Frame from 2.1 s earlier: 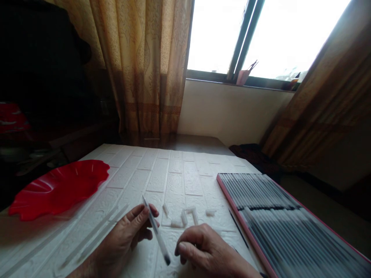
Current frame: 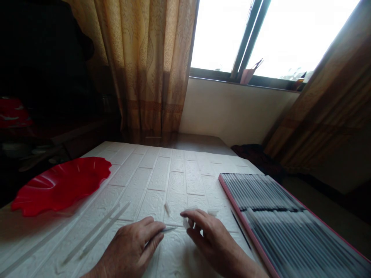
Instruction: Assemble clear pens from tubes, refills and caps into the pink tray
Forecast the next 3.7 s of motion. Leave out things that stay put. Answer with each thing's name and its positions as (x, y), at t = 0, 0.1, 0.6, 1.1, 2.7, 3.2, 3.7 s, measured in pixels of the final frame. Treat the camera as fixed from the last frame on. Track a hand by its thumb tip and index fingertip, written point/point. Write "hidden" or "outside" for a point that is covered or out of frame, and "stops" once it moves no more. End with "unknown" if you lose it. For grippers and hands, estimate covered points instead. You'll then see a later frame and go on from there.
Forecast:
clear pen: (161, 231) (161, 231) (162, 231) (165, 235) (318, 245) (292, 247) hidden
clear pen cap: (186, 222) (187, 220) (182, 225) (175, 231) (323, 211) hidden hidden
left hand: (160, 233)/(166, 234) (161, 233)/(166, 235) (162, 234)/(168, 237) (163, 238)/(167, 246) (124, 214)/(129, 205) unknown
right hand: (190, 231)/(180, 223) (188, 225)/(181, 217) (177, 227)/(177, 222) (175, 230)/(171, 233) (299, 201)/(311, 215) (267, 201)/(268, 209) outside

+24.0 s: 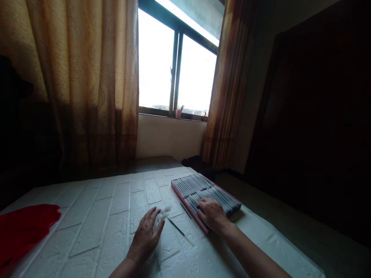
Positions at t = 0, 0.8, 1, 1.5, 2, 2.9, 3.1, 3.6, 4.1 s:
clear pen: hidden hidden hidden hidden hidden hidden hidden (174, 212) (162, 222)
left hand: (161, 221)/(160, 211) (160, 220)/(160, 213) (160, 221)/(160, 214) (159, 227)/(161, 215) (158, 229)/(161, 215) (161, 235)/(164, 220) (160, 231)/(163, 217) (159, 222)/(161, 211) unknown
right hand: (196, 211)/(196, 204) (192, 198)/(192, 193) (183, 192)/(183, 188) (173, 188)/(174, 183) (173, 204)/(174, 200) (185, 214)/(184, 214) (185, 210)/(184, 210) (176, 214)/(178, 216) (164, 233)/(162, 235)

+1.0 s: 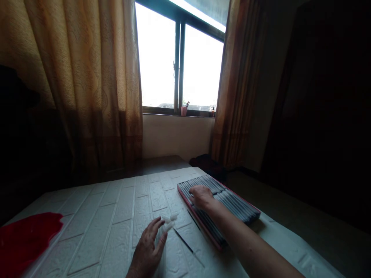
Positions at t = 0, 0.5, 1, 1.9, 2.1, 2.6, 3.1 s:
clear pen: hidden hidden hidden hidden hidden (180, 223) (166, 235)
left hand: (164, 232)/(165, 223) (164, 239)/(166, 224) (163, 241)/(166, 225) (166, 248)/(170, 231) (164, 243)/(168, 228) (163, 234)/(165, 221) unknown
right hand: (190, 198)/(190, 193) (179, 192)/(180, 187) (180, 211)/(180, 206) (193, 224)/(192, 224) (193, 220)/(192, 219) (181, 226)/(183, 229) (168, 249)/(166, 251)

